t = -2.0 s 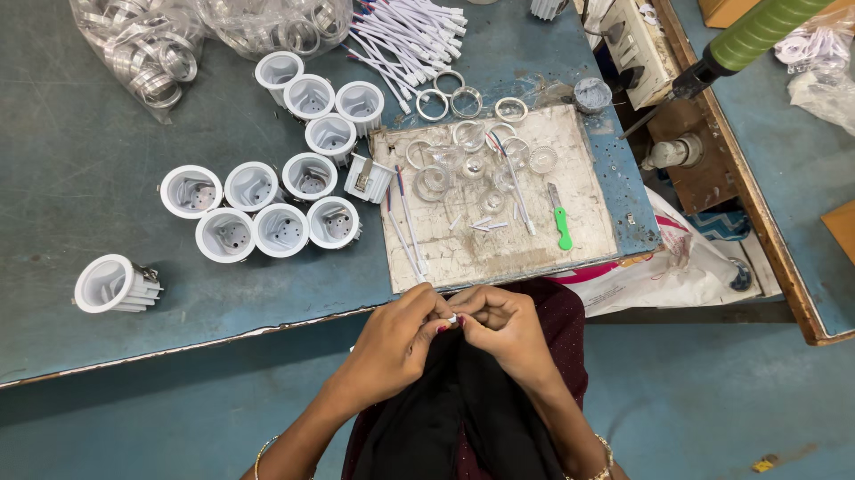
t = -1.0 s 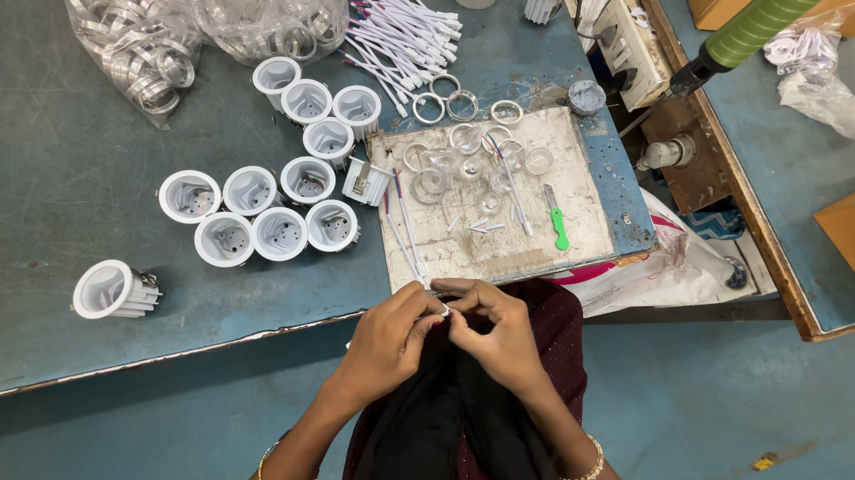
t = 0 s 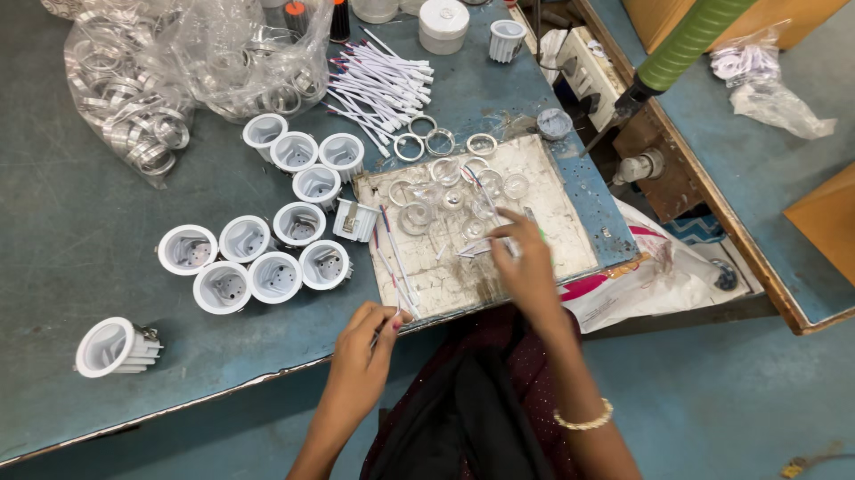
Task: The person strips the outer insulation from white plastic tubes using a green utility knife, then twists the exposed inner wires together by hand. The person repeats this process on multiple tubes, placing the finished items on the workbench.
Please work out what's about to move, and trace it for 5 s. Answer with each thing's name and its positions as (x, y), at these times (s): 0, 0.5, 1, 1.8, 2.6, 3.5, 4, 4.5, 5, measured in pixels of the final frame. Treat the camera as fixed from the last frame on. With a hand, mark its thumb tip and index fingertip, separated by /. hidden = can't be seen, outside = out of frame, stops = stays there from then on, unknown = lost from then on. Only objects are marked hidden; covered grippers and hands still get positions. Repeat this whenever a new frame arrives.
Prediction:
white cable with red and blue wires: (390, 321) (412, 313) (433, 315) (437, 334) (400, 306) (409, 262) (401, 258) stops
white cable with red and blue wires: (486, 197) (486, 197) (486, 197) (486, 197) (486, 197) (486, 197) (481, 221) (487, 214) (492, 212)
left hand: (392, 322)/(402, 321) (416, 308)/(417, 306) (425, 322)/(437, 310) (421, 358)/(439, 328) (393, 316)/(408, 325) (302, 302)/(317, 286) unknown
right hand: (496, 244)/(492, 239) (442, 326)/(443, 314) (454, 322)/(446, 305) (457, 339)/(449, 327) (490, 260)/(486, 253) (426, 294)/(426, 295) (511, 241)/(514, 229) (504, 243)/(508, 235) (504, 242)/(507, 236)

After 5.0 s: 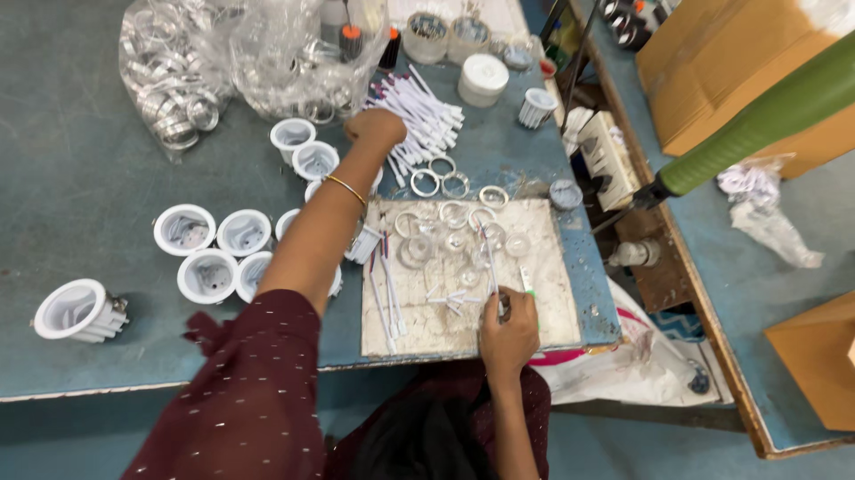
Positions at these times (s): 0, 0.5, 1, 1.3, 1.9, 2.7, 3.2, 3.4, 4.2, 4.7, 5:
white cable with red and blue wires: (492, 267) (492, 265) (508, 259) (477, 306) (450, 315) (452, 310) (451, 310) (449, 310) (447, 319) (433, 334) (432, 335)
white cable with red and blue wires: hidden hidden (466, 169) (441, 309) (436, 319) (439, 308) (438, 308) (436, 308) (436, 317) (426, 333) (424, 334)
left hand: (391, 132)/(383, 127) (391, 96)/(384, 93) (469, 160)/(463, 132) (442, 284)/(445, 280) (439, 312)/(439, 308) (449, 340)/(460, 332) (446, 338)/(458, 330) (444, 337)/(456, 328) (440, 337)/(454, 330) (430, 309)/(445, 298) (424, 309)/(442, 300)
right hand: (494, 295)/(498, 290) (495, 294)/(499, 289) (502, 299)/(502, 291) (479, 360)/(469, 348) (458, 383)/(453, 358) (456, 381)/(455, 358) (454, 382)/(456, 364) (453, 378)/(454, 362) (442, 379)/(431, 373) (433, 386)/(423, 383) (431, 388)/(420, 386)

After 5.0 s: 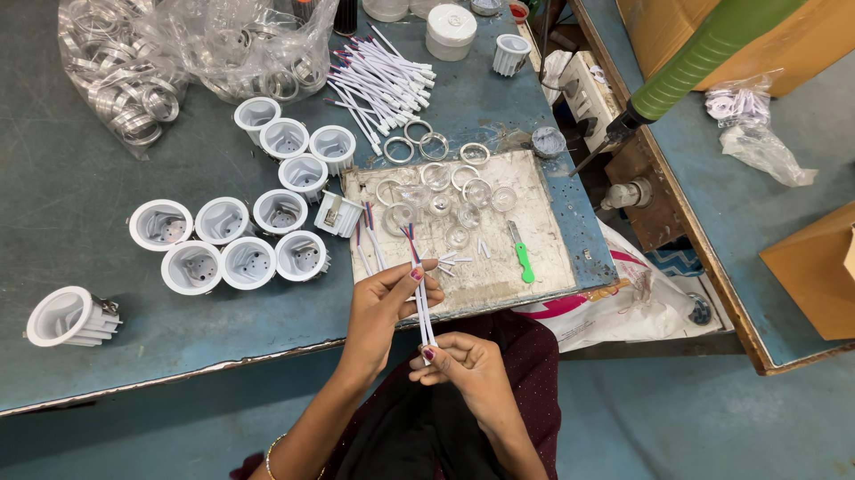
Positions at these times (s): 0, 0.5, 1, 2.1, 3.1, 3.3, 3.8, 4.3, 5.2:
green utility knife: (522, 256) (522, 256) (522, 256) (522, 256) (511, 326) (484, 344) (473, 361) (468, 362) (467, 373)
white cable with red and blue wires: (425, 297) (423, 300) (418, 300) (459, 288) (477, 238) stops
white cable with red and blue wires: (418, 299) (417, 301) (413, 302) (389, 290) (447, 302) (457, 322) (459, 336) (457, 338) (450, 354)
left hand: (414, 274)/(432, 263) (410, 275)/(431, 267) (405, 277)/(429, 276) (377, 268)/(399, 267) (432, 315)/(430, 328) (446, 333)/(447, 343) (449, 344)/(452, 353) (445, 347)/(453, 356) (447, 366)/(450, 365)

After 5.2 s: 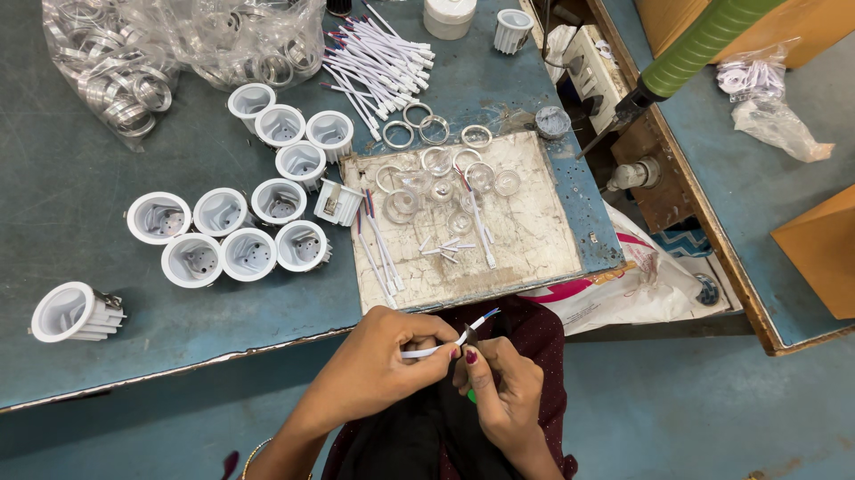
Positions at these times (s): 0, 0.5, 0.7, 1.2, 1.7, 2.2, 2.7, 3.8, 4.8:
green utility knife: (472, 363) (480, 379) (477, 378) (475, 360) (473, 356) (473, 359) (471, 365) (476, 384) (481, 382)
left hand: (451, 355)/(455, 353) (447, 378)/(449, 361) (445, 381)/(447, 364) (449, 353)/(451, 332) (454, 348)/(451, 332) (455, 348)/(452, 332) (456, 353)/(452, 342) (453, 370)/(453, 362) (457, 364)/(456, 362)
right hand: (472, 353)/(466, 361) (476, 367)/(479, 385) (477, 370)/(484, 392) (473, 351)/(468, 355) (470, 354)/(467, 356) (471, 352)/(469, 355) (471, 349)/(467, 353) (473, 359)/(471, 377) (474, 358)/(466, 368)

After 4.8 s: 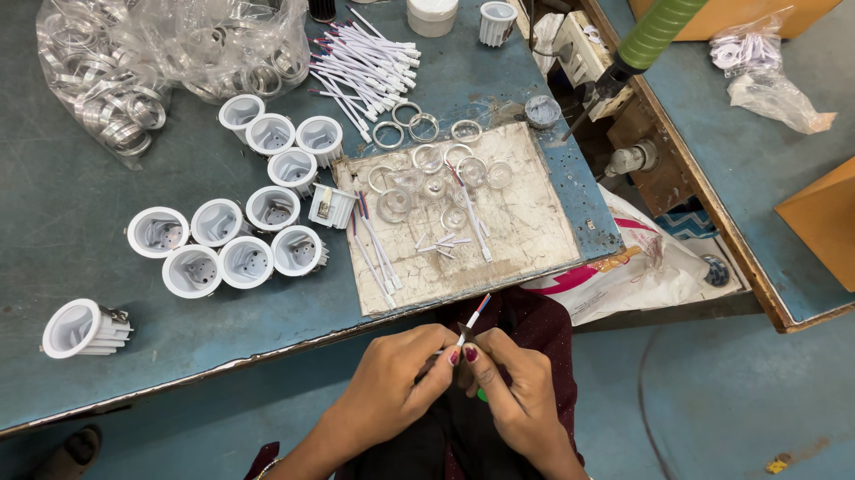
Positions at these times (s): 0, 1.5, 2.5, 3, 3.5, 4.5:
green utility knife: (476, 373) (516, 216) stops
white cable with red and blue wires: (462, 337) (446, 297) (467, 330) (456, 312) (459, 323) (467, 336)
left hand: (454, 358)/(453, 356) (436, 312)/(453, 309) (450, 331)/(429, 324) (443, 326)/(452, 328) (442, 335)/(456, 326) (452, 338)/(439, 321)
right hand: (471, 351)/(464, 361) (472, 309)/(478, 287) (463, 330)/(458, 312) (473, 302)/(486, 285) (452, 331)/(458, 307) (466, 336)/(459, 320)

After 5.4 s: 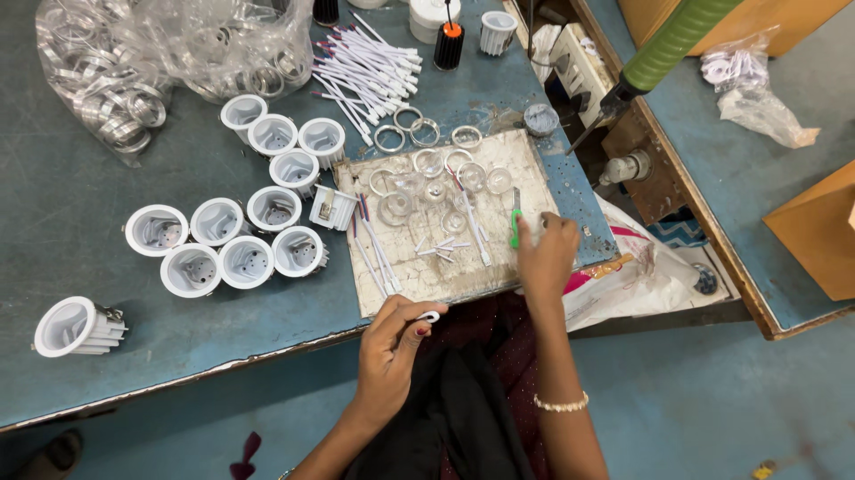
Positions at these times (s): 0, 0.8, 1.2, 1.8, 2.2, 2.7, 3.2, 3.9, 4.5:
green utility knife: (516, 221) (507, 365) (481, 386) (481, 389) (481, 390) (481, 394) (482, 399) (540, 252) (519, 222)
white cable with red and blue wires: (430, 316) (457, 344) (457, 350) (458, 355) (459, 355) (459, 360) (461, 366) (437, 344) (460, 334)
left hand: (427, 322)/(439, 309) (445, 342)/(462, 352) (450, 351)/(461, 364) (449, 359)/(461, 373) (450, 359)/(460, 376) (451, 361)/(459, 380) (457, 366)/(453, 381) (435, 346)/(449, 349) (452, 334)/(464, 328)
right hand: (519, 219)/(543, 214) (512, 336)/(503, 345) (482, 367)/(477, 369) (482, 372)/(478, 374) (483, 373)/(477, 374) (482, 376)/(478, 378) (481, 379)/(479, 384) (542, 225)/(535, 236) (466, 336)/(459, 320)

